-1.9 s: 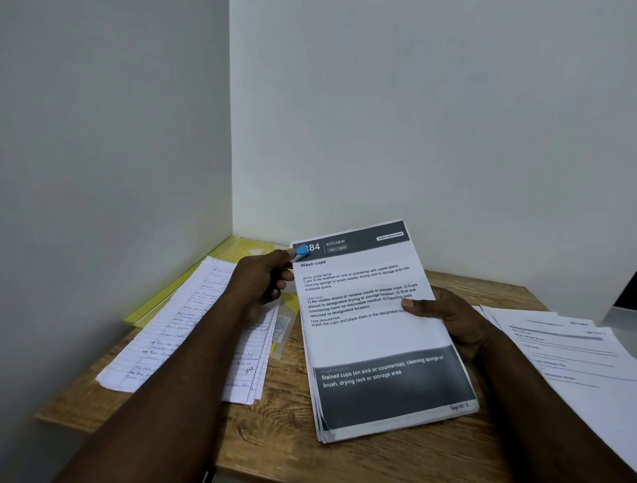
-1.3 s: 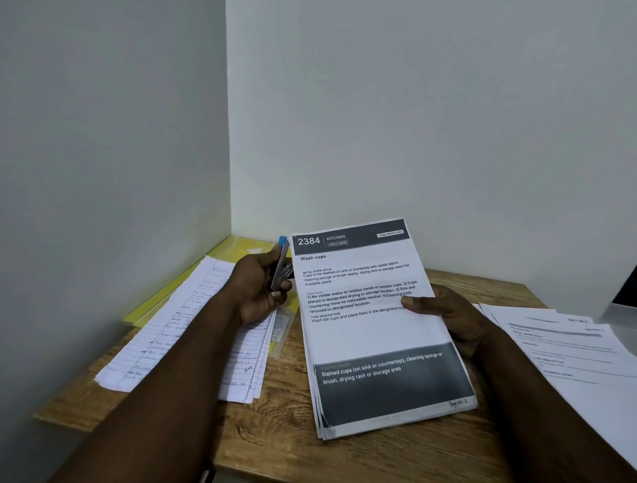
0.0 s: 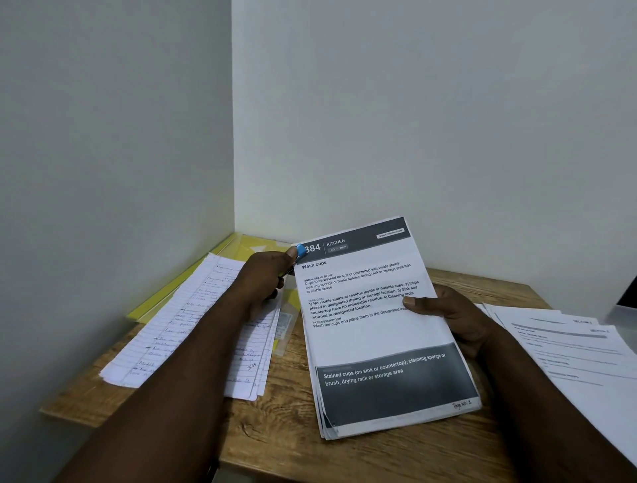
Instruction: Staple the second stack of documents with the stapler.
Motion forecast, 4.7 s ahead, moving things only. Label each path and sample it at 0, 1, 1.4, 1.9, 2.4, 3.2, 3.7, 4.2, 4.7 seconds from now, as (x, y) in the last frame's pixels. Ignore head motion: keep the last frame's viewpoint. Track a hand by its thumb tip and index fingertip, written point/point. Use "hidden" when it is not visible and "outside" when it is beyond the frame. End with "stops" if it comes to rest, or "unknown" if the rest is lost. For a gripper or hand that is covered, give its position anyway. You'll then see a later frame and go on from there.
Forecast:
small blue and metal stapler: (291, 260) (293, 258) (288, 258) (285, 265) (291, 258) (290, 260) (288, 257) (286, 262) (283, 275)
left hand: (295, 246)/(295, 268) (293, 248)/(294, 267) (292, 243)/(294, 262) (300, 241)/(290, 260) (303, 256)/(287, 265) (305, 265)/(291, 272) (303, 258)/(294, 267) (295, 238)/(302, 258) (300, 248)/(302, 261)

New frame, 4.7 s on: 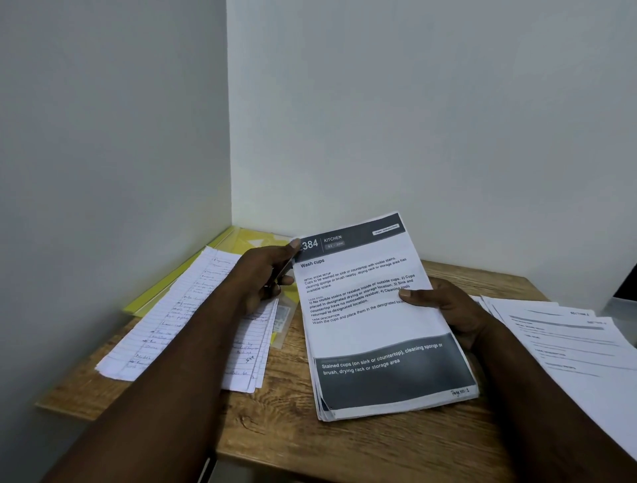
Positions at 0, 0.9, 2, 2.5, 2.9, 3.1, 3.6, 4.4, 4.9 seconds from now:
stack of printed documents with dark bands: (376, 316) (375, 315) (377, 316) (375, 318) (375, 313) (375, 308) (378, 302) (375, 315) (371, 319)
small blue and metal stapler: (282, 267) (285, 252) (290, 251) (290, 252) (289, 247) (291, 245) (291, 248) (293, 258) (293, 251)
left hand: (299, 240)/(301, 253) (311, 252)/(301, 244) (311, 252)/(307, 256) (311, 251)/(305, 255) (313, 243)/(299, 258) (315, 240)/(305, 239) (318, 245)/(305, 250) (306, 259)/(294, 253) (299, 246)/(289, 252)

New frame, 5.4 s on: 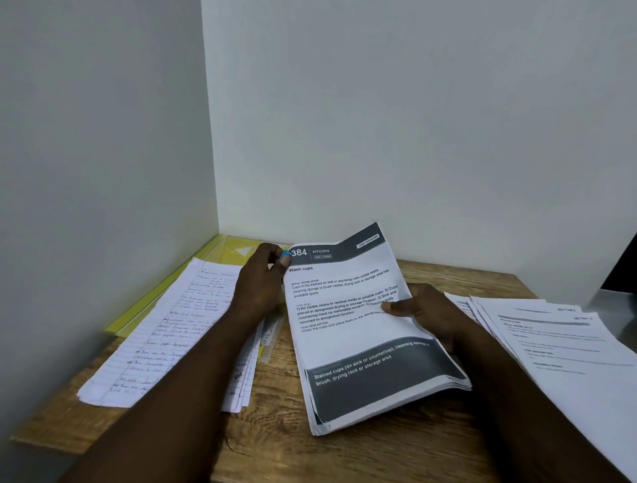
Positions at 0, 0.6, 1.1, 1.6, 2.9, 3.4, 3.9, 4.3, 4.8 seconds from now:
stack of printed documents with dark bands: (360, 325) (363, 321) (364, 323) (365, 320) (366, 318) (364, 319) (356, 305) (334, 304) (334, 295)
small blue and metal stapler: (281, 257) (275, 258) (281, 260) (281, 269) (271, 298) (271, 298) (268, 295) (258, 302) (243, 312)
left hand: (286, 254)/(284, 259) (283, 251)/(283, 259) (283, 254)/(279, 266) (276, 250)/(275, 263) (277, 235)/(280, 254) (286, 259)/(282, 269) (287, 248)/(291, 257) (282, 256)/(286, 254) (282, 243)/(282, 245)
right hand: (384, 307)/(379, 301) (386, 305)/(384, 302) (387, 307)/(384, 301) (391, 305)/(385, 298) (388, 300)/(381, 291) (386, 300)/(379, 291) (380, 294)/(375, 284) (362, 288)/(354, 279) (365, 277)/(358, 269)

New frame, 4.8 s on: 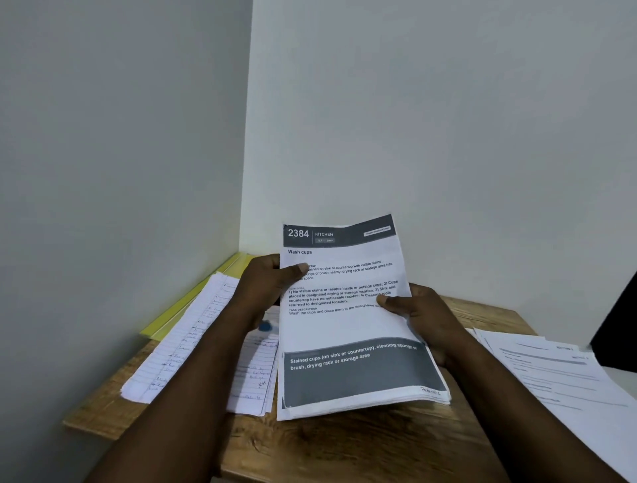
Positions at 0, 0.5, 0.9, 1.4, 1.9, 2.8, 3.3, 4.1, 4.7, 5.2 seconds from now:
stack of printed documents with dark bands: (350, 316) (256, 360) (222, 380) (202, 392) (267, 366) (348, 363) (349, 357) (350, 352) stops
small blue and metal stapler: (266, 325) (266, 325) (266, 325) (317, 337) (359, 361) (445, 363) (439, 407) (442, 407) (448, 400) (443, 388)
left hand: (306, 264)/(305, 265) (218, 317)/(223, 302) (181, 336)/(180, 330) (148, 347)/(148, 340) (231, 327)/(230, 318) (326, 321)/(328, 312) (325, 320)/(326, 310) stops
right hand: (380, 301)/(373, 293) (306, 327)/(299, 330) (331, 340)/(327, 340) (321, 335)/(333, 346) (363, 353)/(372, 351) (446, 360)/(436, 332) (450, 401)/(427, 383) (438, 391)/(428, 379) (440, 385)/(433, 376) (433, 374)/(439, 376)

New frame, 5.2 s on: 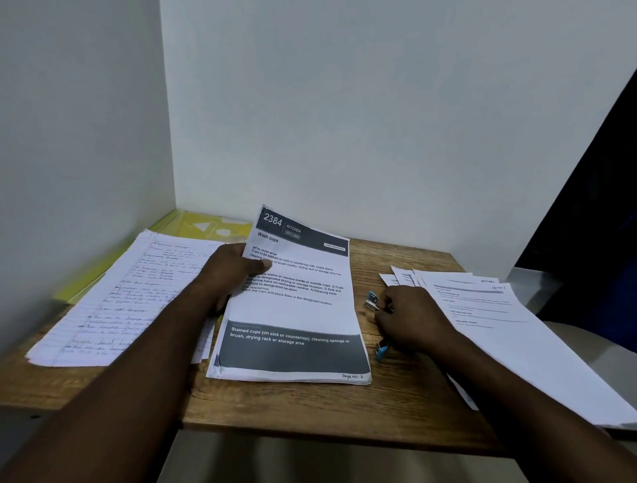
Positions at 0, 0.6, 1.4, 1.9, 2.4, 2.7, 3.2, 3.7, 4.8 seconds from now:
stack of printed documents with dark bands: (296, 299) (295, 298) (297, 299) (296, 298) (295, 299) (295, 299) (297, 300) (300, 319) (302, 315)
small blue and metal stapler: (380, 322) (383, 327) (374, 322) (374, 329) (382, 329) (381, 331) (399, 307) (397, 308) (391, 269)
right hand: (373, 312)/(378, 313) (383, 345)/(379, 320) (372, 317)/(382, 325) (371, 326)/(369, 317) (376, 343)/(369, 317) (379, 325)/(370, 308) (393, 291)/(388, 283) (384, 275)/(376, 278) (389, 246)/(371, 259)

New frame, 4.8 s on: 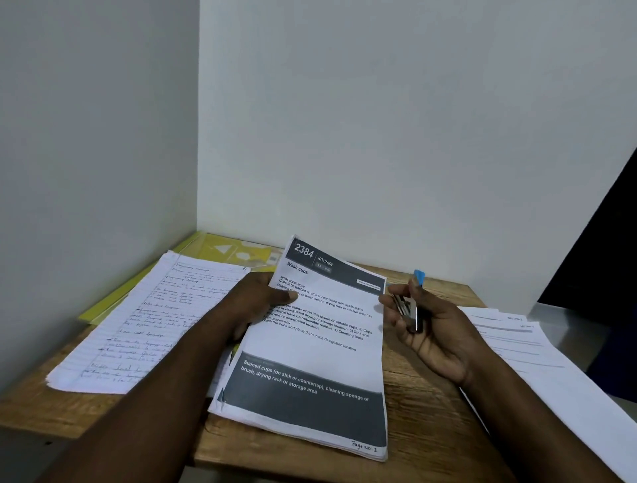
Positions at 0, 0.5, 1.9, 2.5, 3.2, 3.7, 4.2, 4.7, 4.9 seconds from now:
stack of printed documents with dark bands: (317, 346) (317, 346) (328, 357) (327, 357) (328, 355) (326, 355) stops
small blue and metal stapler: (411, 304) (403, 305) (335, 254) (332, 254) (325, 254) (325, 254) (325, 258) (328, 261) (327, 264)
left hand: (294, 298)/(297, 290) (295, 300)/(297, 291) (309, 304)/(310, 298) (305, 302)/(308, 296) (305, 302)/(307, 297) (306, 304)/(306, 299) stops
right hand: (410, 281)/(391, 292) (417, 280)/(398, 286) (326, 272)/(317, 235) (325, 263)/(317, 245) (311, 263)/(314, 248) (312, 266)/(314, 254) (312, 268)/(317, 255) (307, 274)/(316, 249) (313, 273)/(311, 242)

